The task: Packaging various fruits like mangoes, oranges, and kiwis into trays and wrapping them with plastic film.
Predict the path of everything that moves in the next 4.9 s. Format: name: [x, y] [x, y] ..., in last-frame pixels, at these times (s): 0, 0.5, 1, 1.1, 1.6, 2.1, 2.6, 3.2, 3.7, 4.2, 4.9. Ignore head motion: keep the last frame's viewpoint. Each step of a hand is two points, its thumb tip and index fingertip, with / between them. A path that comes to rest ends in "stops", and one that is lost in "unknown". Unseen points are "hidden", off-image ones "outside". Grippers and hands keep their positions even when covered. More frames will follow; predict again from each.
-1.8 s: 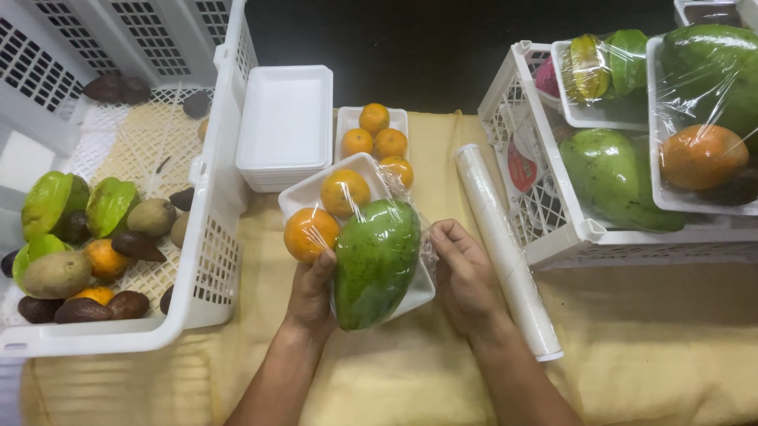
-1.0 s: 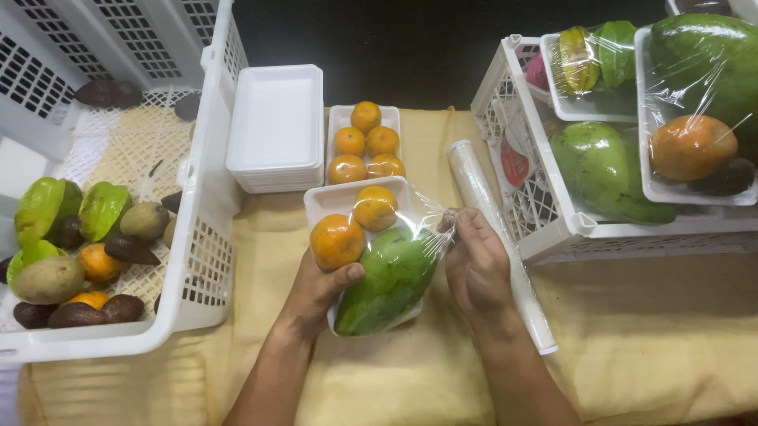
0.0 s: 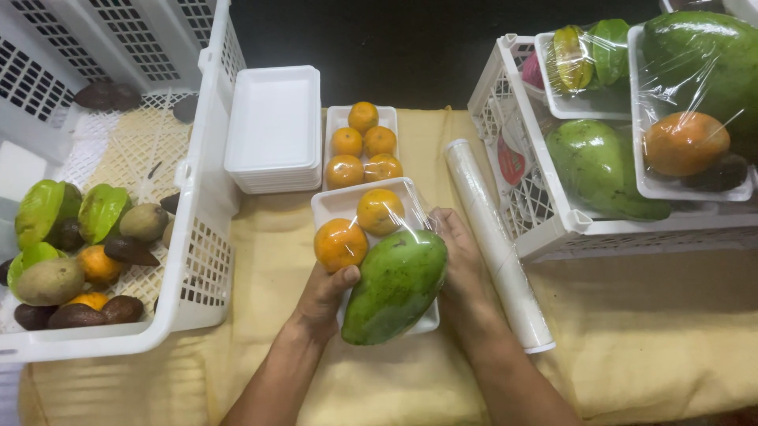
film-wrapped tray with a green mango and two oranges: [375, 258] [385, 259] [371, 257] [375, 261] [379, 267] [382, 267] [362, 251] [382, 228] [377, 135] [359, 133] [367, 130]
left hand: [379, 264]/[389, 230] [387, 268]/[393, 234] [329, 247]/[379, 219] [333, 252]/[381, 225] [340, 265]/[385, 223] [338, 248]/[385, 228] [293, 220]/[371, 207] [340, 248]/[365, 203] [309, 221]/[323, 198] [314, 222]/[318, 197] [268, 214]/[267, 190]
right hand: [434, 218]/[423, 218] [428, 224]/[418, 212] [461, 218]/[425, 224] [458, 217]/[431, 231] [436, 213]/[421, 234] [412, 235]/[401, 220] [432, 225]/[372, 223] [423, 230]/[412, 207] [384, 118]/[406, 124] [359, 108]/[389, 121] [314, 178]/[314, 162]

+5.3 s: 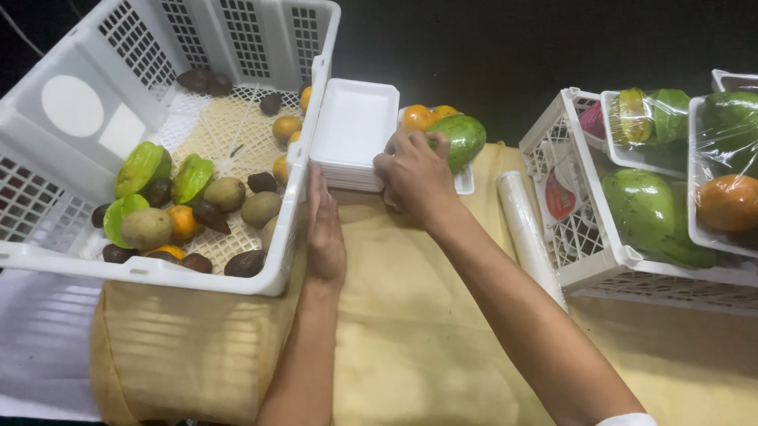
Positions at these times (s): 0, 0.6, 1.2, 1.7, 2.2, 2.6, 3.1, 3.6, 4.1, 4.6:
white foam tray: [354, 123] [356, 116] [408, 86] [430, 235] [423, 250] [424, 265] [428, 271] stops
brown kiwi-like fruit: [224, 194] [224, 194] [224, 194] [224, 194] [224, 194] [224, 194] [224, 194] [224, 194] [229, 192] [241, 30]
left hand: [320, 192]/[312, 164] [354, 161]/[311, 152] [372, 156]/[357, 144] [372, 226]/[375, 212] [377, 231]/[373, 211] [372, 237]/[367, 237] [388, 253]/[376, 241] [224, 178]/[217, 149] [227, 214]/[233, 186] [274, 75]/[234, 9]
right hand: [384, 174]/[384, 178] [379, 171]/[381, 174] [396, 181]/[407, 173] [487, 238]/[506, 196] [479, 251]/[485, 220] [477, 253]/[479, 224] [478, 252]/[479, 226] [487, 242]/[487, 215] [492, 238]/[487, 216] [506, 243]/[497, 212]

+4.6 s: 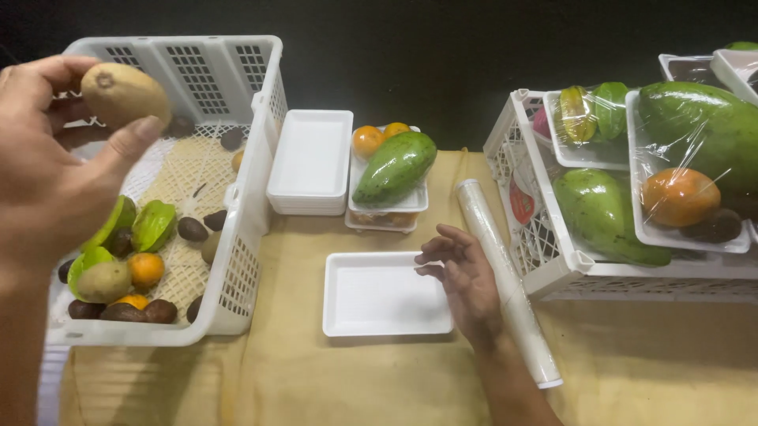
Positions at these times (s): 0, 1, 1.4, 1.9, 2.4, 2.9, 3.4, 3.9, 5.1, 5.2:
brown kiwi-like fruit: [126, 97] [427, 266] stops
brown kiwi-like fruit: [212, 247] [212, 247] [212, 247] [212, 247] [204, 225] [195, 201] [380, 244] [400, 267] [384, 267] [385, 268]
left hand: [168, 134]/[114, 79] [340, 266]/[348, 242] [341, 262]/[350, 242] [162, 248]/[165, 221] [220, 269]/[233, 244] [204, 228]/[202, 197] [395, 280]/[376, 209] [355, 256]/[351, 225] [337, 259]/[340, 248] [336, 258]/[340, 248]
right hand: [446, 263]/[438, 231] [415, 283]/[429, 247] [411, 284]/[423, 250] [411, 275]/[423, 243] [417, 271]/[428, 245] [414, 275]/[423, 245] [448, 290]/[426, 239] [390, 294]/[408, 249] [388, 275]/[379, 231] [398, 263]/[380, 224]

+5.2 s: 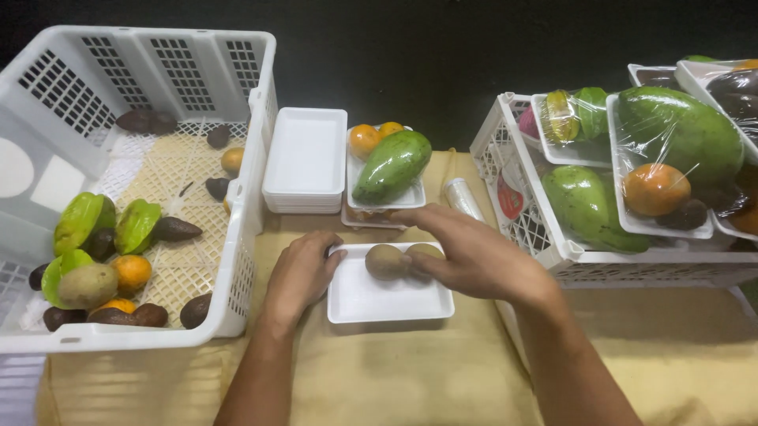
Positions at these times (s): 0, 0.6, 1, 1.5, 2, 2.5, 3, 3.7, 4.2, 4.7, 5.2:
oval tan kiwi-like fruit: hidden hidden hidden hidden hidden [185, 123] [401, 252] [352, 269] [353, 266] [353, 273] [353, 273]
large greenish-tan kiwi-like fruit: [88, 286] [88, 286] [88, 286] [88, 286] [88, 286] [88, 286] [88, 286] [88, 286] [88, 286] [88, 286] [95, 266]
left hand: [339, 254]/[342, 243] [341, 253]/[344, 244] [360, 272]/[353, 236] [191, 257]/[200, 236] [226, 289]/[236, 255] [227, 170]/[165, 99] [409, 275]/[403, 230] [343, 290]/[355, 252] [339, 281]/[356, 234] [121, 258]/[119, 236] [121, 286]/[111, 256]
right hand: [413, 254]/[393, 216] [418, 231]/[418, 221] [423, 228]/[417, 223] [442, 224]/[433, 215] [441, 225]/[433, 213] [439, 232]/[433, 206] [403, 271]/[404, 229] [355, 289]/[358, 258] [350, 290]/[355, 259] [365, 275]/[371, 255] [377, 268]/[385, 245]

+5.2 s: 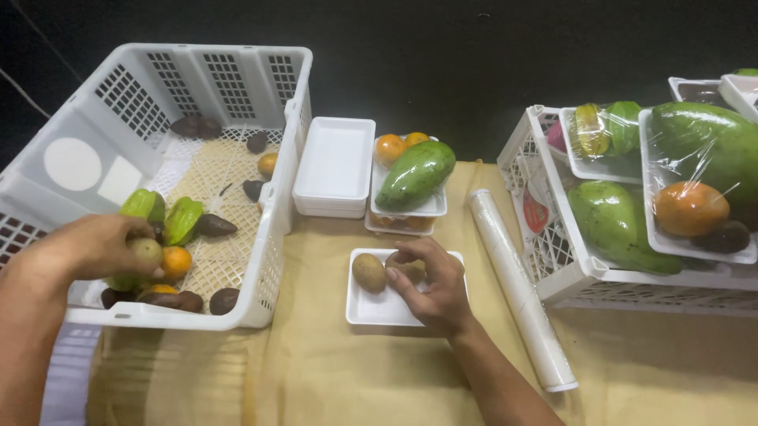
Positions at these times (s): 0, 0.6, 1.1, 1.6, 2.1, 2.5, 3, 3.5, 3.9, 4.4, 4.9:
large greenish-tan kiwi-like fruit: [140, 256] [220, 220] [403, 267] [403, 299] [395, 299] stops
pointed dark brown snake fruit: [214, 225] [214, 225] [214, 225] [214, 225] [214, 225] [214, 225] [216, 228] [210, 176] [416, 273] [430, 278] [430, 294]
left hand: [161, 276]/[153, 248] [249, 252]/[205, 183] [369, 260]/[368, 220] [382, 265]/[383, 251] [382, 263]/[384, 242] [195, 236]/[195, 216] [204, 247]/[215, 231] [221, 199]/[210, 177] [430, 291]/[421, 255] [409, 264]/[412, 245] [405, 263]/[409, 247]
right hand: [390, 271]/[397, 249] [311, 253]/[306, 203] [386, 284]/[401, 242] [389, 316]/[393, 282] [385, 311]/[397, 280] [418, 289]/[424, 263] [458, 261]/[459, 242] [453, 262]/[456, 242] [426, 289]/[443, 244] [415, 287]/[424, 261] [421, 298]/[437, 290]

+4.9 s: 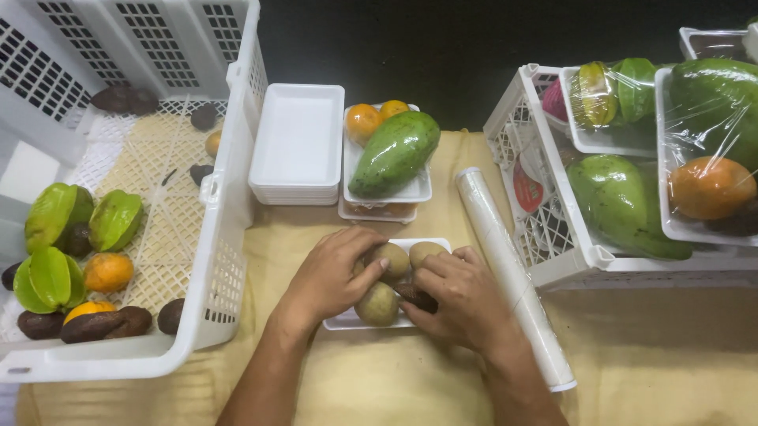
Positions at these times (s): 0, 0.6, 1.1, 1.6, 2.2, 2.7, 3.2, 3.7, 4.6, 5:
pointed dark brown snake fruit: [415, 295] [415, 288] [415, 286] [415, 287] [418, 292] [424, 288] [422, 289] [422, 290] [423, 285] [426, 284]
small dark snake fruit: [201, 174] [201, 174] [201, 174] [201, 174] [201, 174] [201, 174] [201, 174] [201, 174] [192, 156] [187, 148]
left hand: [385, 262]/[389, 242] [384, 262]/[387, 241] [384, 261]/[386, 242] [384, 263]/[387, 243] [385, 264]/[388, 245] [385, 267]/[386, 244] [388, 266]/[388, 244] [374, 392]/[371, 343] [218, 188]/[237, 127] [194, 166]/[201, 123]
right hand: [404, 300]/[422, 291] [408, 283]/[410, 282] [407, 277]/[409, 277] [408, 278]/[412, 279] [405, 278]/[413, 280] [411, 277]/[419, 281] [406, 276]/[414, 281] [414, 271]/[420, 277] [418, 267]/[425, 273] [422, 267]/[426, 268]

